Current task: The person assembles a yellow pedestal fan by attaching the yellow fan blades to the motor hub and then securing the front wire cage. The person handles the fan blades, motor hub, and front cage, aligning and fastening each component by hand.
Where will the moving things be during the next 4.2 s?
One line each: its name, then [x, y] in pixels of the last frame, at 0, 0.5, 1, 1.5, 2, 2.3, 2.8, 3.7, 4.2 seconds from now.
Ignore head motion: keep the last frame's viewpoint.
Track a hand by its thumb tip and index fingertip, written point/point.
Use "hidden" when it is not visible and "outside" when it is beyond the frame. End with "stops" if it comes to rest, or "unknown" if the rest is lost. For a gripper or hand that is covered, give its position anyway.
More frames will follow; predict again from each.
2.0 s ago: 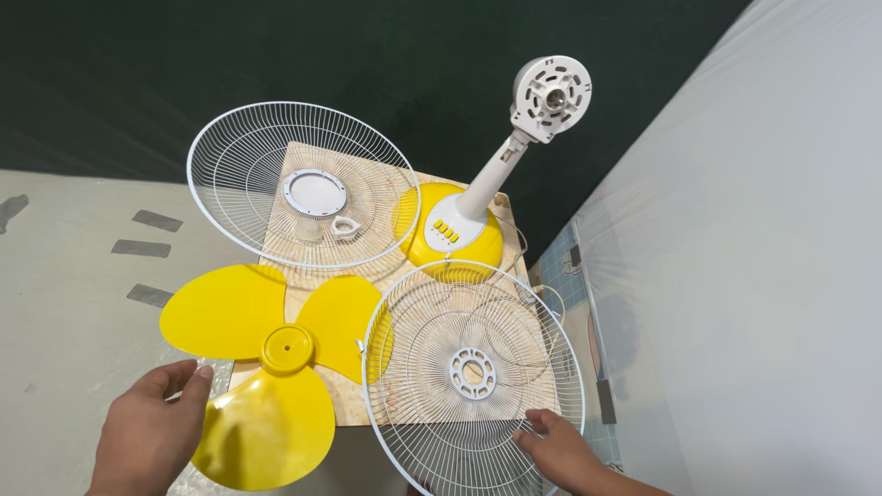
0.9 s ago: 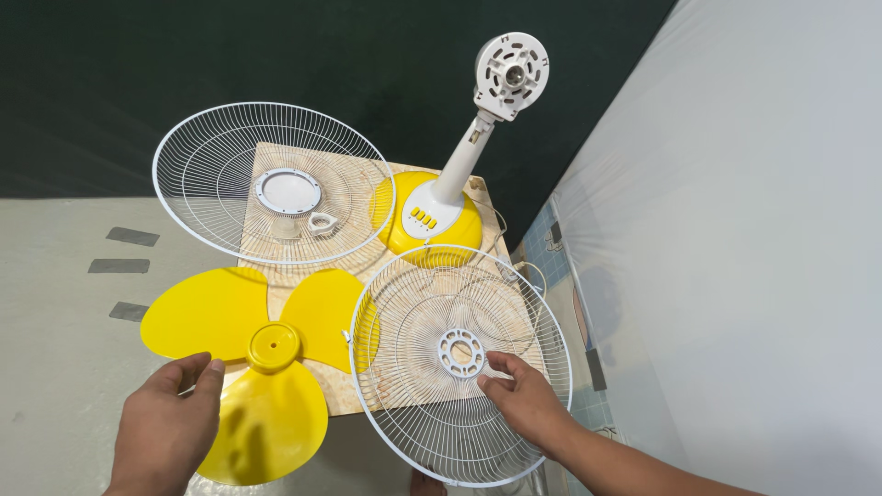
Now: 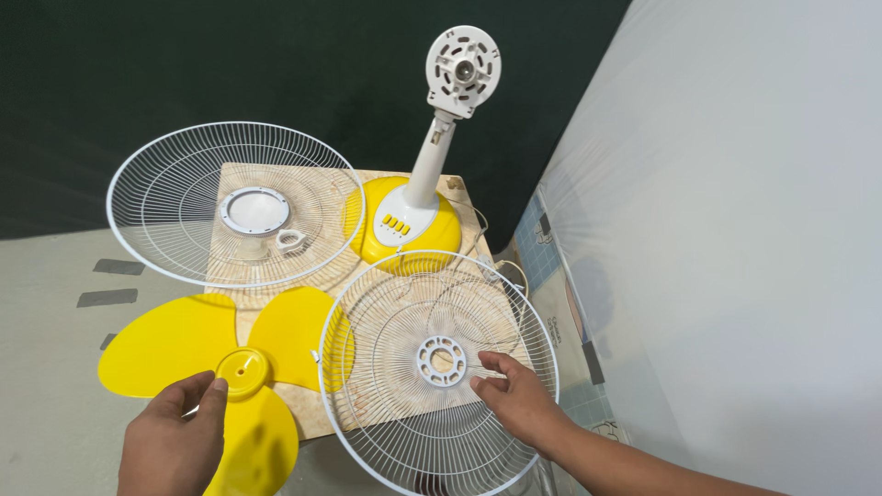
left hand: [218, 386]/[205, 387] [256, 379]/[241, 376] [305, 380]/[284, 376] [352, 350]/[331, 351] [345, 379]/[324, 378] [342, 365]/[323, 361] [328, 365]/[313, 364] [320, 425]/[283, 426] [343, 438]/[328, 430]
right hand: [475, 382]/[483, 360] [492, 383]/[501, 362] [513, 376]/[530, 353] [518, 366]/[533, 344] [534, 368]/[555, 340] [520, 346]/[533, 319] [531, 357]/[543, 331] [540, 361]/[539, 349] [558, 369]/[552, 354]

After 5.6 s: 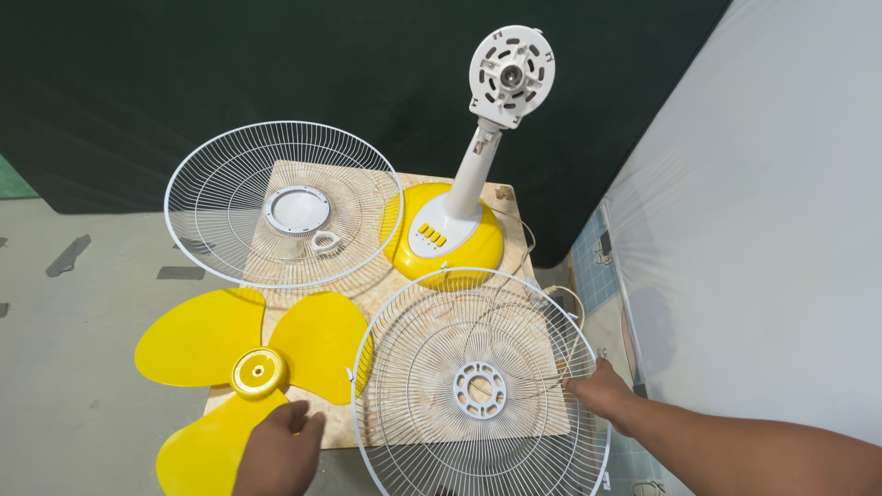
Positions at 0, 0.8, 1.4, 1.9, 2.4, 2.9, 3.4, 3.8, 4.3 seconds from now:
yellow three-blade fan propeller: [258, 372] [258, 372] [258, 372] [258, 372] [237, 393] [173, 440] [104, 411] [146, 373] [156, 319]
left hand: [318, 418]/[300, 410] [337, 438]/[313, 429] [347, 427]/[322, 416] [210, 474]/[208, 488] outside outside outside outside/[86, 482] [20, 423]/[33, 416]
right hand: [567, 383]/[595, 366] [590, 390]/[597, 390] [593, 398]/[604, 385] [555, 355]/[566, 332] [447, 351]/[448, 338] [355, 349]/[365, 323] [354, 318]/[351, 307] [393, 302]/[387, 290] [404, 282]/[397, 260]

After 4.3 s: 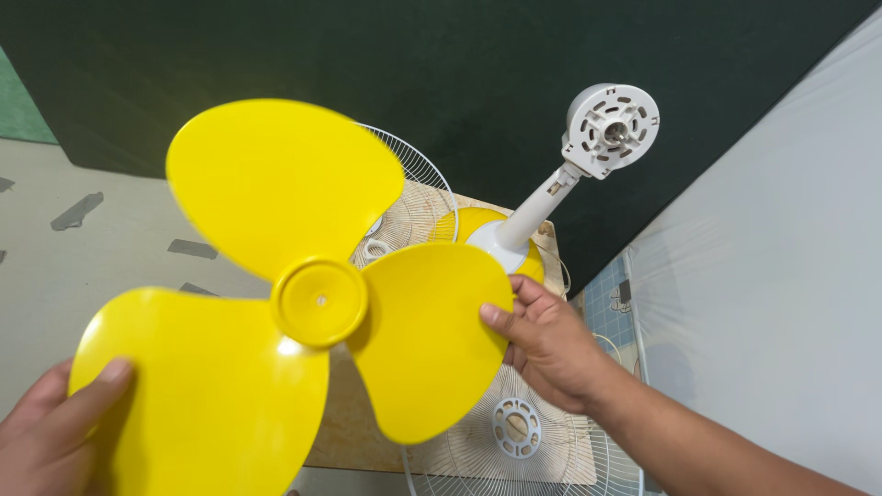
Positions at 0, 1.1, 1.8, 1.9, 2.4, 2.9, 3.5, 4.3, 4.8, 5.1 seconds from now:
yellow three-blade fan propeller: [321, 300] [405, 208] [355, 242] [354, 241] [367, 241] [385, 240] [374, 260] [391, 242] [390, 250] [393, 250]
left hand: [119, 366]/[120, 362] [209, 240]/[213, 238] [136, 286]/[109, 281] [136, 284]/[115, 276] [142, 285]/[116, 281] [170, 262]/[150, 251] [195, 243]/[175, 232] [177, 273]/[156, 264] [173, 281]/[164, 279] [179, 287]/[175, 277]
right hand: [490, 304]/[477, 282] [584, 245]/[575, 226] [559, 269]/[542, 251] [559, 268]/[543, 250] [571, 269]/[554, 251] [583, 279]/[569, 262] [575, 291]/[558, 274] [585, 280]/[569, 262] stops

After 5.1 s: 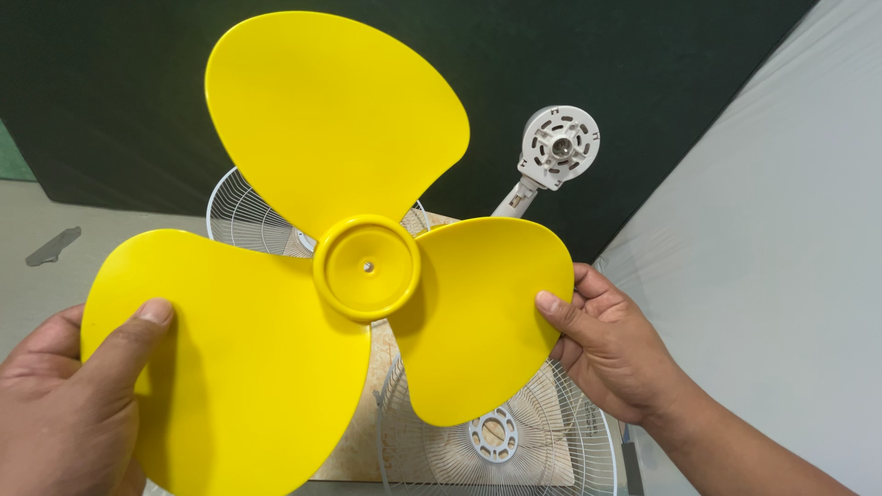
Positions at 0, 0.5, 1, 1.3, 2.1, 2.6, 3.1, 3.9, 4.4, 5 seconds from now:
yellow three-blade fan propeller: [368, 267] [377, 263] [384, 259] [375, 259] [346, 263] [326, 270] [325, 290] [360, 331] [371, 345] [385, 330]
left hand: [154, 312]/[149, 303] [166, 304]/[164, 296] [179, 303]/[177, 299] [190, 308]/[97, 289] [371, 330]/[281, 265] [369, 310]/[274, 280] [355, 320]/[296, 320] [329, 340]/[329, 352] [335, 351]/[352, 360] [253, 278]/[302, 266]
right hand: [548, 291]/[536, 276] [553, 290]/[540, 271] [559, 286]/[546, 268] [558, 287]/[542, 270] [558, 277]/[538, 265] [594, 241]/[528, 238] [532, 258]/[518, 233] [501, 274]/[500, 237] [489, 252]/[494, 196] [507, 213]/[496, 183]

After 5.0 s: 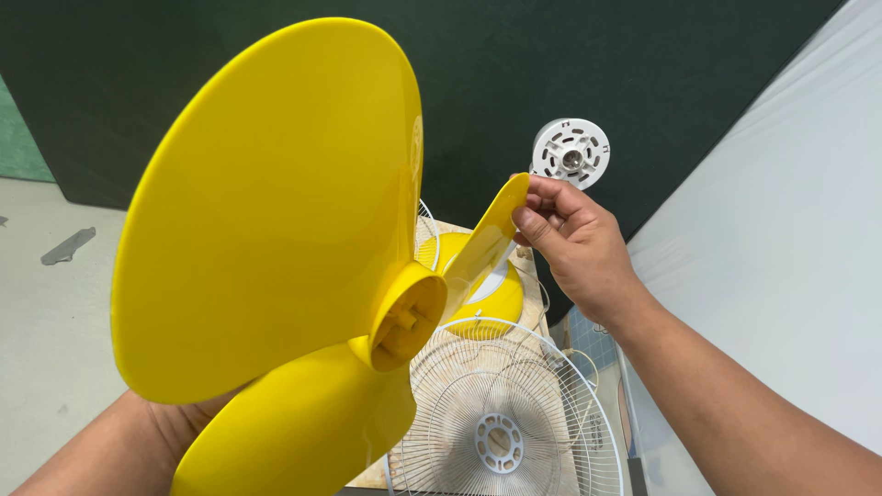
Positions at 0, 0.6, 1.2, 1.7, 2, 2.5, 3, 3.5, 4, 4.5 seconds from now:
yellow three-blade fan propeller: [408, 317] [423, 246] [422, 260] [407, 279] [405, 273] [400, 269] [414, 255] [429, 228] [451, 206] [450, 211]
left hand: [296, 262]/[335, 256] [365, 214]/[420, 230] [361, 267]/[376, 253] [362, 281]/[375, 300] [364, 267]/[376, 290] [363, 267]/[371, 301] [379, 254]/[383, 287] [396, 222]/[398, 252] [419, 194]/[419, 213] [420, 198]/[414, 225]
right hand: [522, 214]/[513, 188] [547, 214]/[534, 199] [564, 211]/[554, 199] [552, 221]/[541, 209] [551, 218]/[539, 209] [543, 220]/[533, 213] [555, 219]/[542, 215] [562, 206]/[548, 205] [579, 193]/[565, 194] [581, 197]/[568, 195]

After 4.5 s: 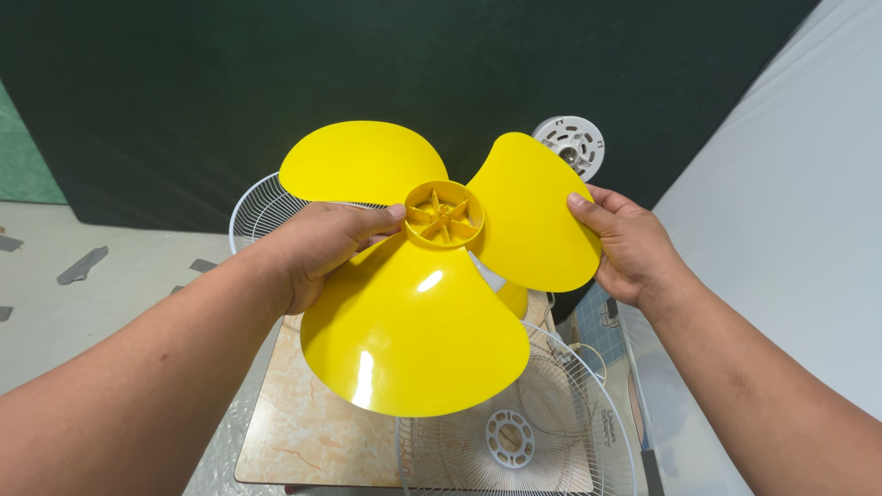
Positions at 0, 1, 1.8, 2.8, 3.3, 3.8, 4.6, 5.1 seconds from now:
yellow three-blade fan propeller: [442, 216] [408, 229] [394, 278] [409, 313] [364, 319] [357, 284] stops
left hand: [408, 206]/[405, 233] [364, 222]/[373, 238] [341, 279]/[346, 270] [348, 319]/[348, 291] [306, 306]/[316, 316] [358, 315]/[279, 278] [390, 306]/[323, 289] [367, 289]/[349, 297]
right hand: [577, 193]/[564, 192] [573, 191]/[567, 174] [562, 233]/[556, 212] [575, 278]/[569, 257] [553, 273]/[543, 254] [547, 244]/[532, 232] [600, 174]/[528, 196] [541, 233]/[506, 230]

